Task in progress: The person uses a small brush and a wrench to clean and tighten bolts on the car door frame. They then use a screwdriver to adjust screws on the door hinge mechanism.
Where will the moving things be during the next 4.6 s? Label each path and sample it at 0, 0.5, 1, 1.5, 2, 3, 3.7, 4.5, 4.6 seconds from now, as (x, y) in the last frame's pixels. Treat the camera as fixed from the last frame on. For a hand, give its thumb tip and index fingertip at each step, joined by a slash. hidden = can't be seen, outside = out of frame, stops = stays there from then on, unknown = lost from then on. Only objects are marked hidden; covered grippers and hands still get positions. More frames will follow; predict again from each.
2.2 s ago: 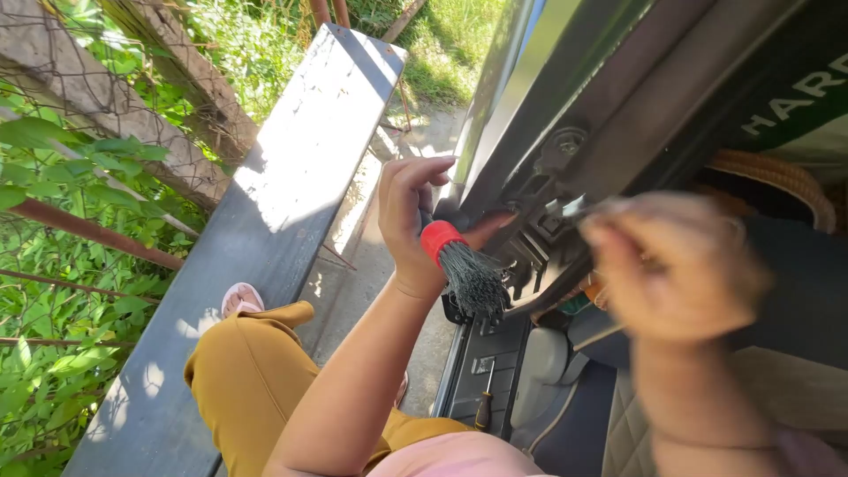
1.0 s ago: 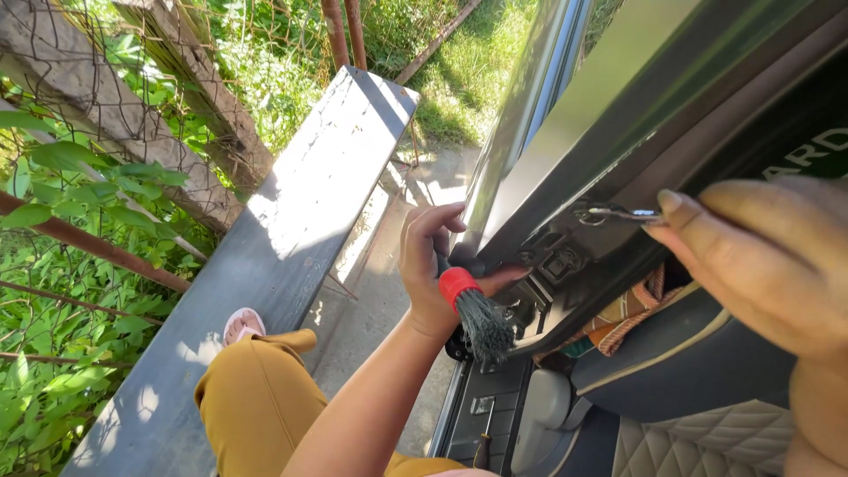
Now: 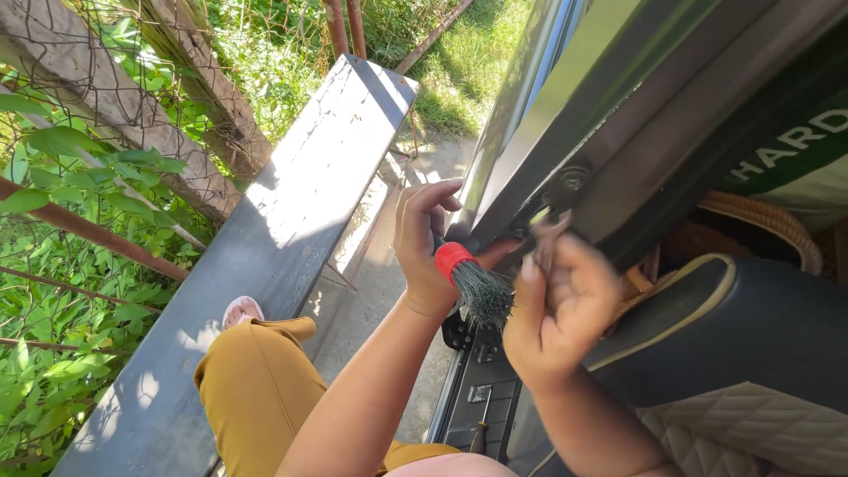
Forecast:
silver open-end wrench: (545, 252) (624, 198) (623, 187) (621, 198) (577, 222) (613, 201) (587, 223) (621, 216) (619, 206)
right hand: (535, 270)/(562, 246) (655, 195)/(644, 186) (673, 197)/(639, 171) (637, 198)/(637, 183) (572, 235)/(590, 221) (621, 203)/(632, 193) (585, 229)/(598, 216) (630, 229)/(647, 217) (632, 207)/(636, 200)

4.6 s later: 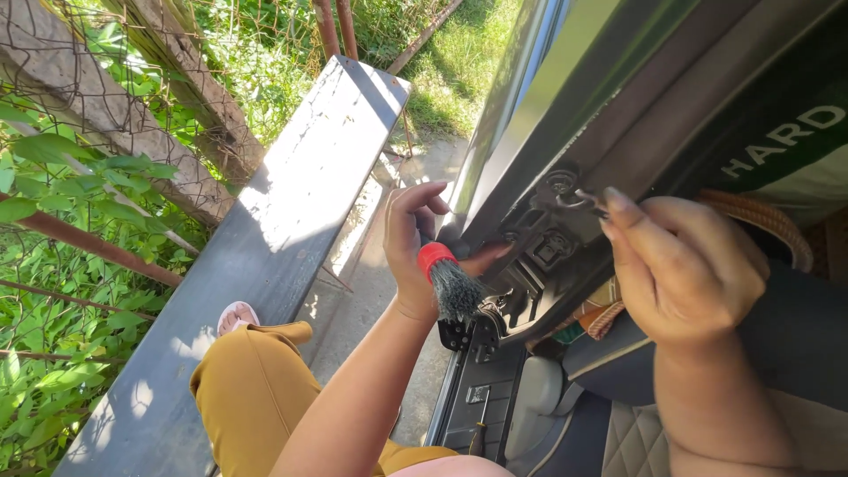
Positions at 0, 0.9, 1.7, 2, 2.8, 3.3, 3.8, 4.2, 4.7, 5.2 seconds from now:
silver open-end wrench: (600, 208) (533, 235) (600, 213) (590, 230) (546, 235) (615, 245) (594, 219) (601, 216) (566, 233) (541, 228)
left hand: (505, 247)/(443, 188) (481, 230)/(442, 194) (506, 246)/(447, 192) (505, 245)/(447, 194) (503, 247)/(447, 193) (510, 253)/(448, 195) (506, 252)/(444, 192) (507, 252)/(444, 193) (502, 250)/(441, 193) (490, 244)/(440, 195)
right hand: (613, 209)/(616, 203) (507, 262)/(541, 238) (615, 220)/(621, 213) (595, 234)/(607, 220) (532, 255)/(555, 243) (624, 278)/(634, 240) (600, 226)/(610, 207) (608, 219)/(616, 198) (560, 241)/(590, 246) (524, 237)/(542, 250)

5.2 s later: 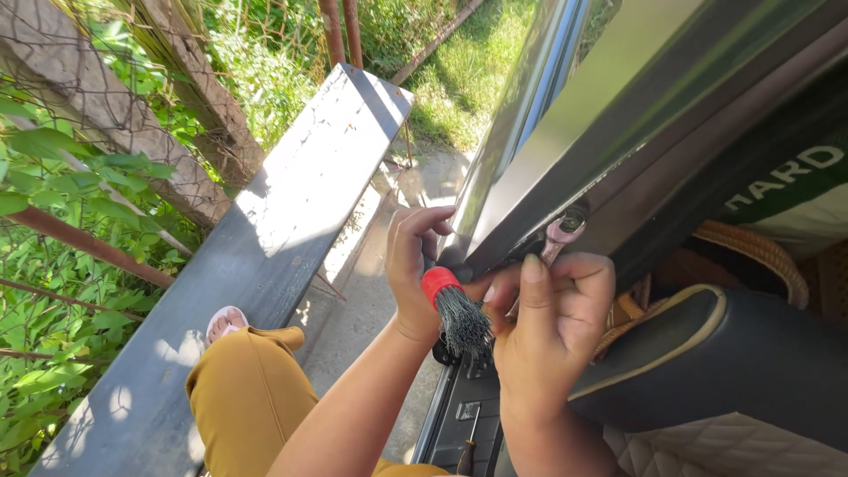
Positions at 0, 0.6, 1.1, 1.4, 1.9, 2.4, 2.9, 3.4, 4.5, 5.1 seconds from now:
small black brush with red collar: (444, 290) (453, 295) (452, 295) (449, 291) (451, 290) (452, 292) (455, 293) (458, 293) (187, 353) (191, 358)
silver open-end wrench: (550, 254) (566, 291) (569, 274) (577, 277) (613, 267) (628, 262) (601, 260) (598, 257) (611, 269) (542, 304)
left hand: (497, 266)/(449, 215) (517, 272)/(459, 220) (514, 275)/(458, 219) (514, 270)/(458, 215) (515, 270)/(459, 215) (516, 273)/(461, 216) (518, 273)/(463, 219) (525, 277)/(462, 215) (217, 319)/(224, 303) (207, 324)/(217, 311)
right hand: (532, 262)/(550, 276) (568, 294)/(601, 297) (561, 279)/(583, 279) (562, 280)/(582, 279) (599, 272)/(617, 273) (617, 265)/(639, 266) (590, 261)/(610, 274) (588, 256)/(604, 260) (603, 274)/(618, 278) (537, 309)/(543, 304)

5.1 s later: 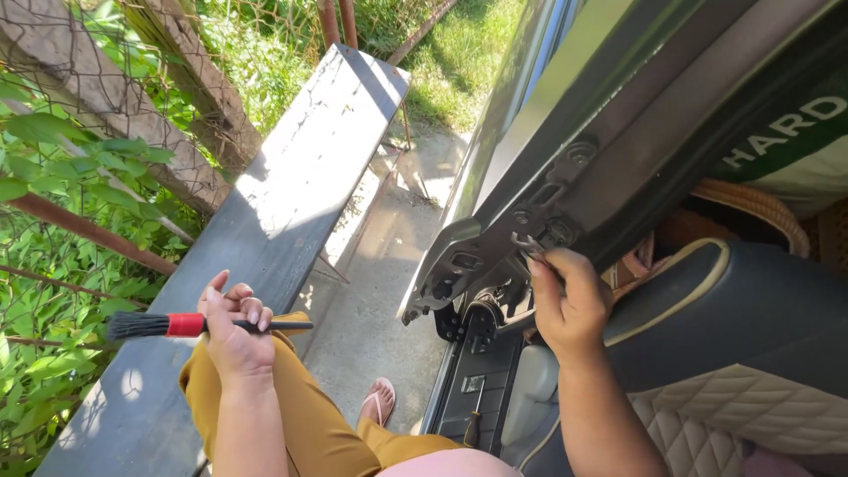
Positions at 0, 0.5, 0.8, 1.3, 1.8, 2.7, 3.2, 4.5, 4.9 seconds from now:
small black brush with red collar: (196, 325) (189, 326) (192, 323) (190, 324) (196, 321) (207, 312) (203, 324) (211, 309) (220, 307)
silver open-end wrench: (541, 257) (551, 251) (547, 252) (546, 245) (535, 243) (496, 255) (565, 242) (461, 269) (482, 315)
left hand: (210, 291)/(220, 279) (204, 292)/(218, 280) (206, 289)/(221, 278) (204, 290)/(217, 279) (204, 288)/(216, 277) (220, 280)/(229, 272) (218, 291)/(229, 280) (221, 278)/(230, 270) (234, 276)/(240, 269)
right hand: (536, 261)/(542, 257) (549, 255)/(556, 252) (547, 261)/(555, 258) (544, 252)/(549, 247) (532, 246)/(529, 252) (496, 269)/(483, 264) (575, 246)/(587, 247) (485, 252)/(454, 260) (484, 334)/(453, 359)

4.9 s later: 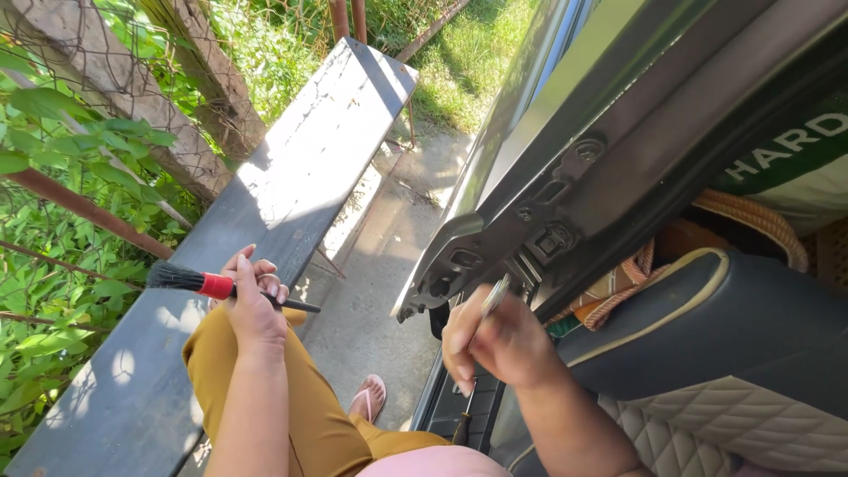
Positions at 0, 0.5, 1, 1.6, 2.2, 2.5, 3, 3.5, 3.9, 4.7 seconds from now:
small black brush with red collar: (224, 288) (210, 304) (214, 302) (221, 290) (210, 304) (213, 300) (219, 296) (227, 291) (229, 289) (239, 287)
silver open-end wrench: (490, 302) (574, 234) (561, 229) (520, 235) (565, 228) (569, 229) (557, 234) (562, 237) (554, 232) (530, 237)
left hand: (240, 258)/(246, 251) (227, 272)/(235, 263) (231, 270)/(240, 262) (234, 261)/(242, 253) (227, 271)/(234, 263) (228, 267)/(236, 260) (236, 263)/(243, 256) (249, 264)/(255, 255) stops
right hand: (493, 320)/(459, 345) (583, 243)/(590, 233) (566, 238)/(576, 250) (514, 238)/(491, 251) (574, 237)/(582, 231) (583, 237)/(611, 262) (561, 245)/(599, 268) (570, 246)/(604, 268) (556, 245)/(578, 263) (533, 231)/(522, 252)

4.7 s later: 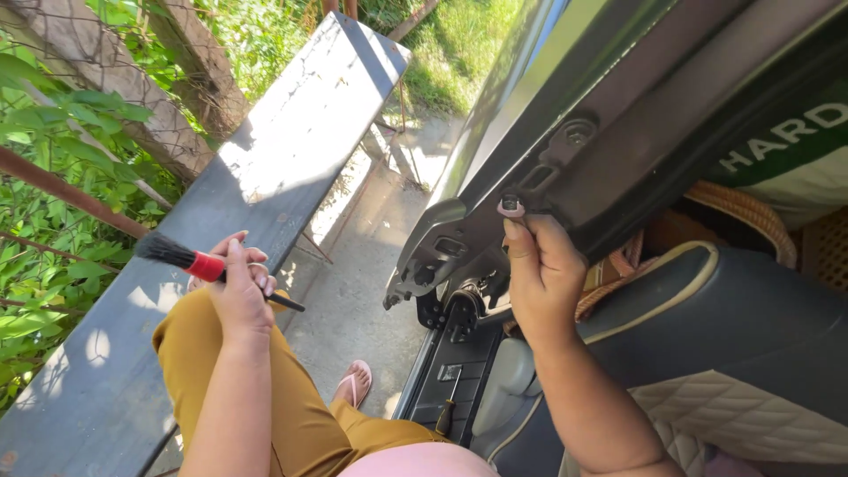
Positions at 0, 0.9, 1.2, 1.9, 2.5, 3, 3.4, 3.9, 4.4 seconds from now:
small black brush with red collar: (213, 269) (400, 228) (395, 226) (393, 223) (399, 227) (400, 233) (399, 233) (397, 230) (394, 241)
silver open-end wrench: (514, 221) (549, 222) (525, 224) (530, 239) (617, 161) (640, 162) (626, 156) (626, 151) (761, 203)
left hand: (230, 242)/(236, 237) (454, 254)/(430, 245) (446, 257)/(436, 223) (445, 249)/(432, 210) (442, 246)/(433, 199) (444, 247)/(436, 204) (443, 249)/(435, 206) (440, 245)/(430, 199) (436, 247)/(401, 262)
right hand: (518, 215)/(505, 238) (549, 230)/(563, 242) (519, 231)/(517, 266) (528, 245)/(535, 281) (612, 167)/(672, 213) (632, 165)/(687, 225) (629, 163)/(689, 215) (618, 155)/(638, 190) (721, 243)/(761, 230)

